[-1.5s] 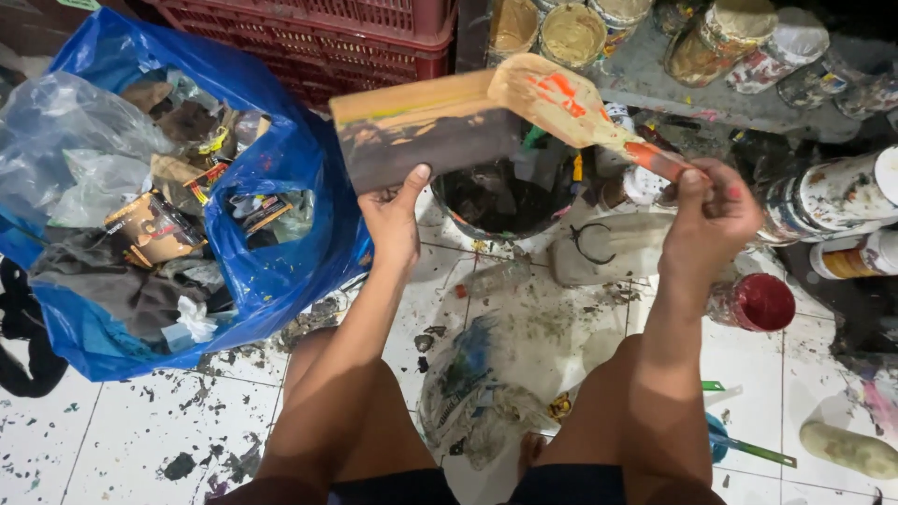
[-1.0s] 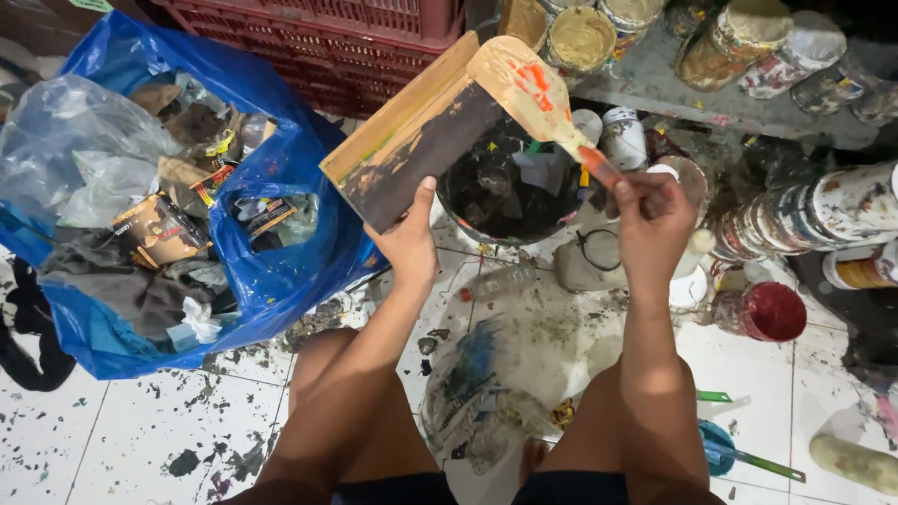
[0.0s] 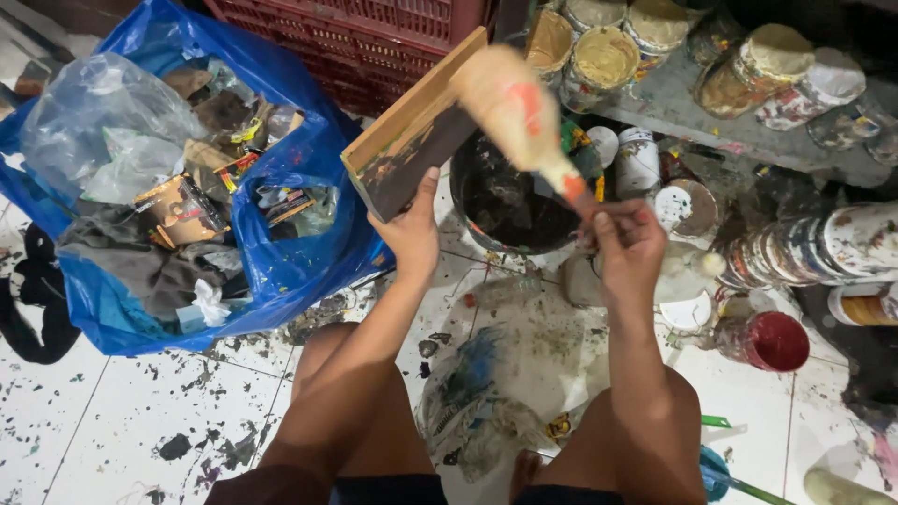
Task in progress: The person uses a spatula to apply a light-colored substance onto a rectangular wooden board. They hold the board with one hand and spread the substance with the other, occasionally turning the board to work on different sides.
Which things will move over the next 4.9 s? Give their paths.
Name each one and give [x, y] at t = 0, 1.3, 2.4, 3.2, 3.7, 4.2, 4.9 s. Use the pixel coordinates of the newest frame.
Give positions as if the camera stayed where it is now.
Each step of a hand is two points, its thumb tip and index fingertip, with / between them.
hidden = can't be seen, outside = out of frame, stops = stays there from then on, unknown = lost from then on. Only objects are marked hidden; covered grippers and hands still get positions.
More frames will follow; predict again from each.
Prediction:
paint-coated wooden squeegee board: [418, 126] [452, 153] [451, 133] [465, 150] [468, 123] [404, 122] [544, 146]
paint-stained spatula: [530, 133] [563, 134] [595, 120] [577, 124] [496, 168] [633, 76] outside
left hand: [434, 164]/[413, 154] [451, 175]/[432, 165] [447, 160]/[429, 156] [461, 172]/[440, 163] [444, 165]/[425, 161] [406, 153]/[365, 153] [509, 177]/[451, 160]
right hand: [597, 213]/[601, 212] [620, 212]/[623, 215] [630, 211]/[640, 211] [618, 209]/[621, 209] [572, 234]/[577, 235] [660, 116]/[675, 130] [680, 281]/[680, 265]

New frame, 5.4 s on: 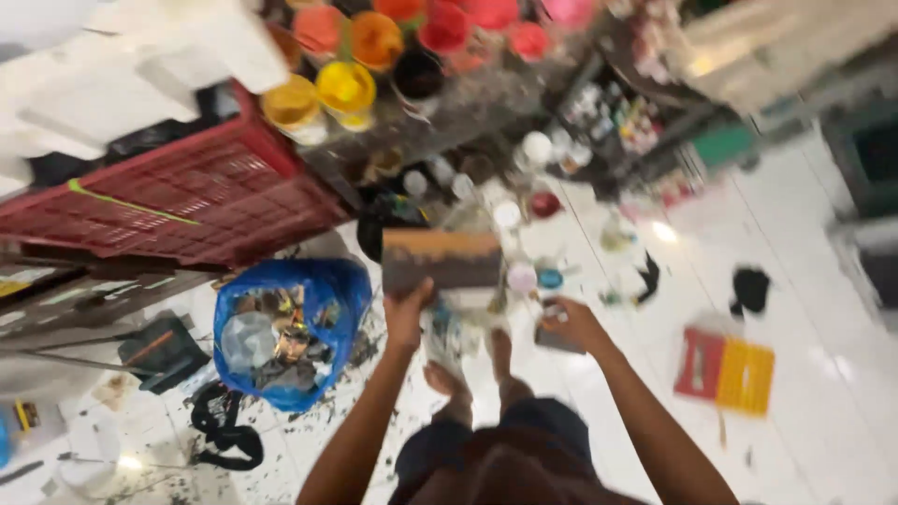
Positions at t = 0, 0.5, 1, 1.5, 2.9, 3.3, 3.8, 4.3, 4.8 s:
paint-coated wooden squeegee board: [441, 261] [543, 272] [728, 341] [820, 290] [718, 241] [671, 273] [651, 268] [674, 274] [676, 272]
left hand: [434, 275]/[416, 269] [542, 292]/[513, 277] [741, 361]/[687, 339] [825, 304]/[771, 288] [744, 256]/[723, 260] [686, 283]/[679, 284] [659, 286]/[653, 285] [683, 294]/[674, 290] [690, 294]/[684, 294]
right hand: [547, 319]/[545, 303] [608, 324]/[602, 305] [791, 371]/[777, 360] [871, 326]/[857, 320] [742, 223]/[737, 218] [698, 257]/[694, 256] [679, 253]/[677, 253] [702, 254]/[699, 253] [700, 255]/[699, 256]

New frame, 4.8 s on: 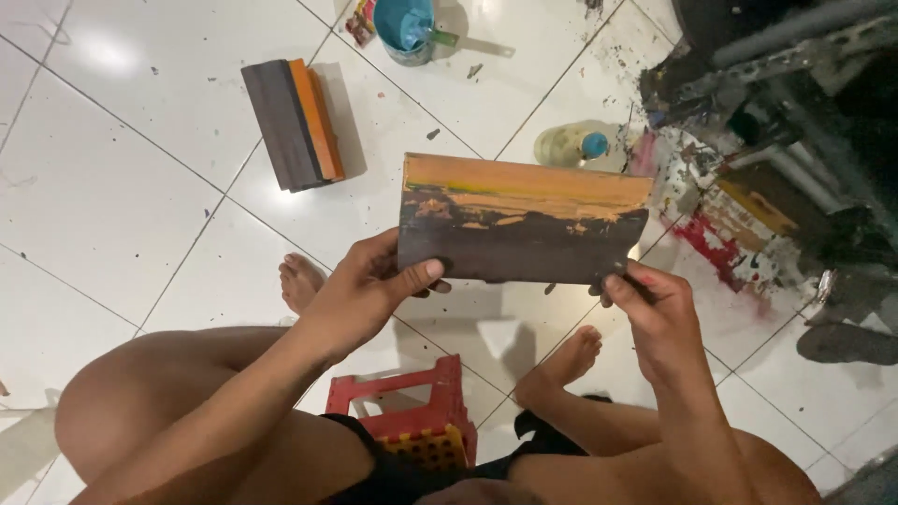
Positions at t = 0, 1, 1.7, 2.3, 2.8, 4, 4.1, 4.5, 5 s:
paint-coated wooden squeegee board: [522, 222] [597, 343] [537, 271] [670, 25] [630, 265] [604, 335] [583, 274] [529, 207] [601, 245]
left hand: [449, 264]/[450, 259] [377, 480]/[383, 386] [306, 430]/[317, 345] [357, 218]/[387, 112] [413, 432]/[390, 326] [354, 480]/[390, 381] [368, 399]/[404, 307] [386, 281]/[416, 226] [357, 423]/[392, 292]
right hand: [607, 279]/[600, 281] [684, 356]/[684, 338] [639, 251]/[633, 238] [747, 125]/[741, 73] [711, 271]/[717, 237] [645, 304]/[655, 310] [633, 287]/[640, 258] [589, 242]/[599, 220] [645, 248]/[646, 278]

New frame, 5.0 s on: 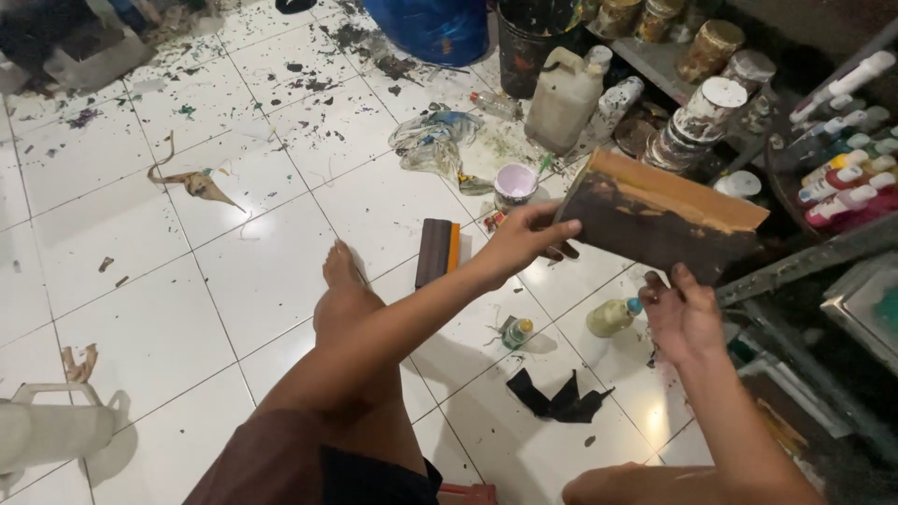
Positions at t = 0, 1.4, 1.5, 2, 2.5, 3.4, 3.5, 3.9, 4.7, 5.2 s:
paint-coated wooden squeegee board: [659, 216] [572, 260] [575, 259] [563, 247] [530, 204] [514, 198] [517, 201] [534, 203] [573, 220] [582, 226]
left hand: [580, 229]/[583, 217] [544, 260]/[585, 287] [554, 258]/[574, 281] [553, 234]/[558, 259] [505, 187]/[506, 183] [513, 221]/[493, 190] [516, 226]/[494, 195] [504, 219]/[494, 193] [510, 221]/[517, 224] [523, 224]/[527, 233]
right hand: [674, 266]/[677, 278] [610, 277]/[610, 275] [601, 278]/[598, 269] [586, 286]/[583, 266] [595, 284]/[592, 268] [534, 317]/[540, 286] [518, 312]/[523, 287] [548, 280]/[551, 277] [640, 246]/[636, 254] [655, 246]/[647, 257]

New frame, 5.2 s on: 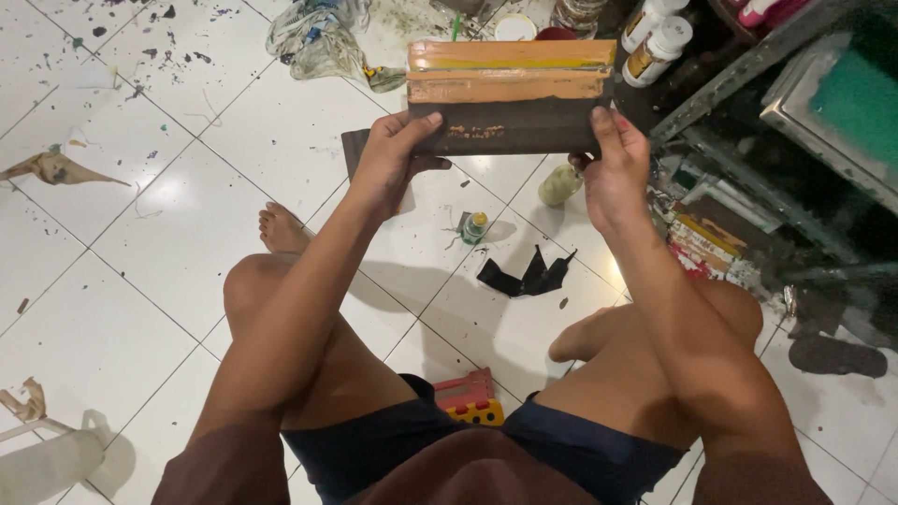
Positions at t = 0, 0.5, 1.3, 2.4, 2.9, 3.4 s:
paint-coated wooden squeegee board: [509, 98] [511, 98] [518, 100] [503, 101] [499, 77] [431, 74]
left hand: [441, 114]/[450, 125] [442, 110]/[452, 121] [446, 111]/[455, 122] [431, 104]/[439, 116] [427, 110]/[454, 98] [437, 103]/[438, 89]
right hand: [595, 101]/[588, 116] [593, 102]/[586, 118] [598, 108]/[593, 115] [573, 135]/[569, 133] [554, 143]/[546, 141] [482, 196]/[484, 164]

